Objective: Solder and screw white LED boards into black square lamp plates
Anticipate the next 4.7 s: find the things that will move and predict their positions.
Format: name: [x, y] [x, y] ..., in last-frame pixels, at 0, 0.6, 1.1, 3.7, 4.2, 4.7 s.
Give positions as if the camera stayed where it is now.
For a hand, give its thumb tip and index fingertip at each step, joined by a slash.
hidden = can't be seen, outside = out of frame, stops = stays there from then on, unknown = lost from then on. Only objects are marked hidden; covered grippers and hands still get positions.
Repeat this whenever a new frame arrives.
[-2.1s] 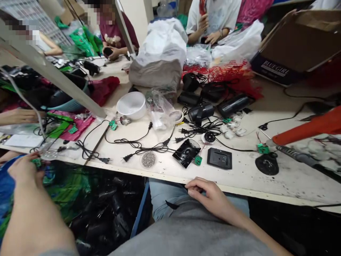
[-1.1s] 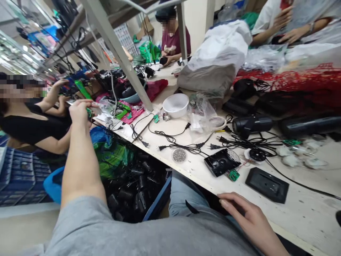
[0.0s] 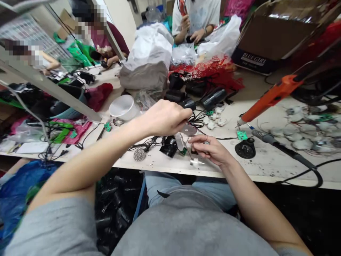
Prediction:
white LED board with wired green circuit board and cord: [188, 131] [205, 147] [199, 152] [203, 145] stops
black and grey soldering iron: [274, 142] [274, 142] [274, 142] [274, 142] [274, 142] [305, 152]
orange electric screwdriver: [269, 98] [269, 98] [269, 98] [255, 116] [280, 99] [280, 99]
left hand: [182, 117]/[181, 118] [210, 136]/[201, 136] [196, 137]/[191, 137] [200, 152]/[203, 151] [200, 151]/[203, 151] [201, 158]/[203, 157]
right hand: [192, 145]/[189, 142] [186, 160]/[186, 155] [206, 159]/[207, 163] [274, 126]/[230, 105] [245, 148]/[244, 144] [300, 155]/[302, 145]

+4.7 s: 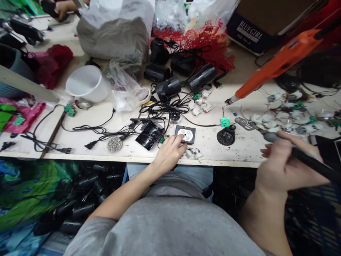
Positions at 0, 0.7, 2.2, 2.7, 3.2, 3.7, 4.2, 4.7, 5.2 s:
black and grey soldering iron: [290, 148] [219, 158] [240, 167] outside [283, 189] [226, 173] [223, 173] [206, 146] [199, 146]
thin solder wire: hidden hidden hidden hidden [202, 102] [182, 146] [184, 144] stops
left hand: [182, 147]/[184, 145] [179, 146]/[182, 147] [207, 145]/[216, 146] [202, 112]/[201, 111] [201, 100]/[195, 102] [184, 145]/[177, 144] [181, 143]/[181, 144] [188, 143]/[184, 142] [184, 145]/[183, 146]
right hand: [277, 146]/[279, 135] [205, 150]/[202, 148] [220, 152]/[226, 154] [299, 130]/[326, 130] [243, 172]/[250, 171] [209, 168]/[209, 151] [208, 168]/[207, 151] [191, 142]/[193, 136] [189, 141]/[188, 136]

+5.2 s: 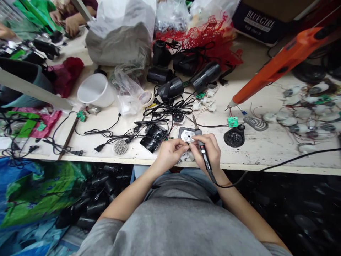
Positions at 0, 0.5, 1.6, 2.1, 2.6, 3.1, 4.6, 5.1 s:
black and grey soldering iron: [202, 149] [222, 173] [218, 175] [223, 178] [225, 178] [221, 175] [233, 178] [256, 161]
right hand: [193, 143]/[192, 138] [209, 163]/[206, 152] [204, 163]/[199, 156] [211, 167]/[206, 159] [212, 167]/[208, 160] [209, 166]/[204, 158] [217, 167]/[212, 160] unknown

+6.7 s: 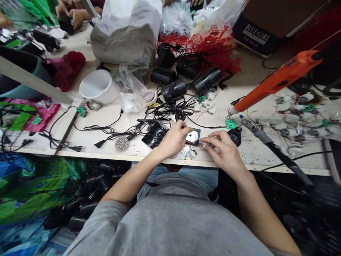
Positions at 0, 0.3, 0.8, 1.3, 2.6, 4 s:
white LED board with wired green circuit board and cord: [192, 137] [191, 135] [187, 134] [185, 137] [181, 137] [190, 135]
black square lamp plate: [194, 137] [191, 137] [188, 136] [182, 136] [180, 137] [191, 135]
orange electric screwdriver: [276, 80] [276, 80] [276, 80] [276, 80] [242, 134] [256, 116]
left hand: [184, 135]/[192, 131] [188, 139]/[190, 131] [190, 139]/[188, 130] [123, 138]/[122, 140] [151, 146]/[150, 148] [188, 138]/[187, 141]
right hand: [207, 144]/[200, 140] [200, 137]/[194, 136] [195, 135]/[186, 133] [190, 136]/[183, 139] [194, 141]/[193, 130] [213, 111]/[223, 106]

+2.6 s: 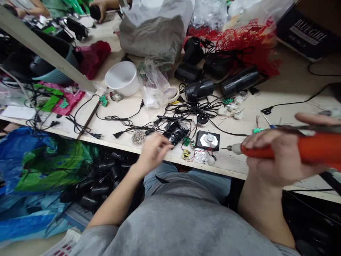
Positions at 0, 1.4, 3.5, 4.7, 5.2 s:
black square lamp plate: [208, 141] [216, 140] [211, 138] [213, 139] [216, 140]
orange electric screwdriver: [296, 149] [331, 123] [312, 117] [317, 117] [333, 109]
left hand: [172, 145]/[169, 146] [210, 141]/[208, 145] [207, 140]/[201, 131] [207, 143]/[211, 129] [206, 140]/[211, 137]
right hand: [225, 148]/[223, 135] [260, 118]/[272, 113] [239, 116]/[236, 120] [251, 119]/[255, 109] outside/[279, 105]

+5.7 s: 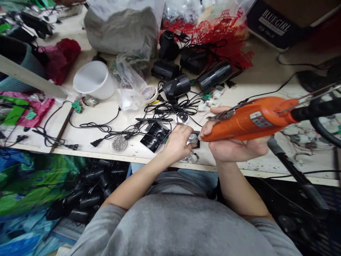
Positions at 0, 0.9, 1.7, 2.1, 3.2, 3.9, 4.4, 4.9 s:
white LED board with wired green circuit board and cord: [193, 139] [193, 138] [188, 138] [186, 139] hidden [189, 139] stops
orange electric screwdriver: [249, 121] [244, 120] [265, 119] [223, 115] [195, 109] [231, 100] [236, 108] [232, 109]
left hand: [194, 143]/[193, 136] [193, 139]/[193, 137] [189, 140]/[190, 131] [188, 142]/[190, 128] [191, 141]/[185, 122] [192, 141]/[187, 128] [196, 141]/[191, 132] [196, 141]/[191, 132]
right hand: [270, 132]/[225, 117] [261, 131]/[211, 117] [284, 138]/[221, 114] [246, 127]/[202, 112] [215, 110]/[182, 120] [270, 99]/[191, 112] [283, 111]/[203, 117] [279, 111]/[201, 117]

